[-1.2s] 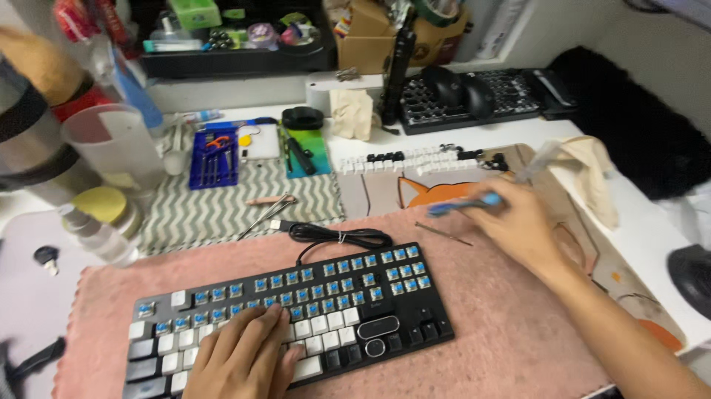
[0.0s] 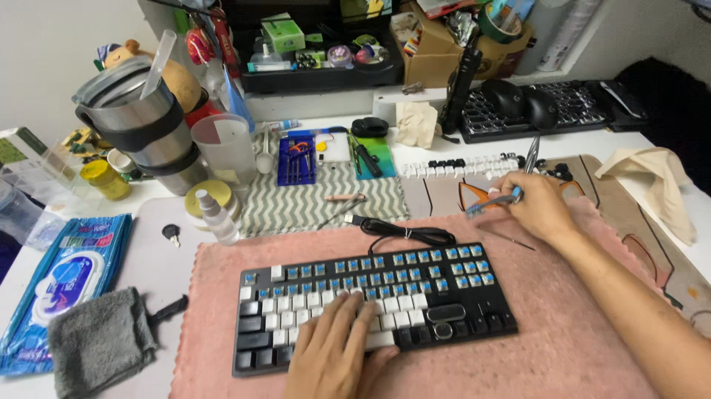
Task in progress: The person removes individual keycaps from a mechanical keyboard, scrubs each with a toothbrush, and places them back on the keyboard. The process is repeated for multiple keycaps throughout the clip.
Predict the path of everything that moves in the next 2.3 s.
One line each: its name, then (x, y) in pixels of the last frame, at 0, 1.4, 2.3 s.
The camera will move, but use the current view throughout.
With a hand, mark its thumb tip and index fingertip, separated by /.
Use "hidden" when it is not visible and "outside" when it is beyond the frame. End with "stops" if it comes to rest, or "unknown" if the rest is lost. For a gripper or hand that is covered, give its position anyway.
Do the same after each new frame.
blue and gray toothbrush: (515, 191) (572, 380) (572, 381)
left hand: (397, 347)/(374, 305) outside outside/(445, 372)
right hand: (490, 202)/(510, 203) outside/(496, 383) (497, 394)/(500, 374)

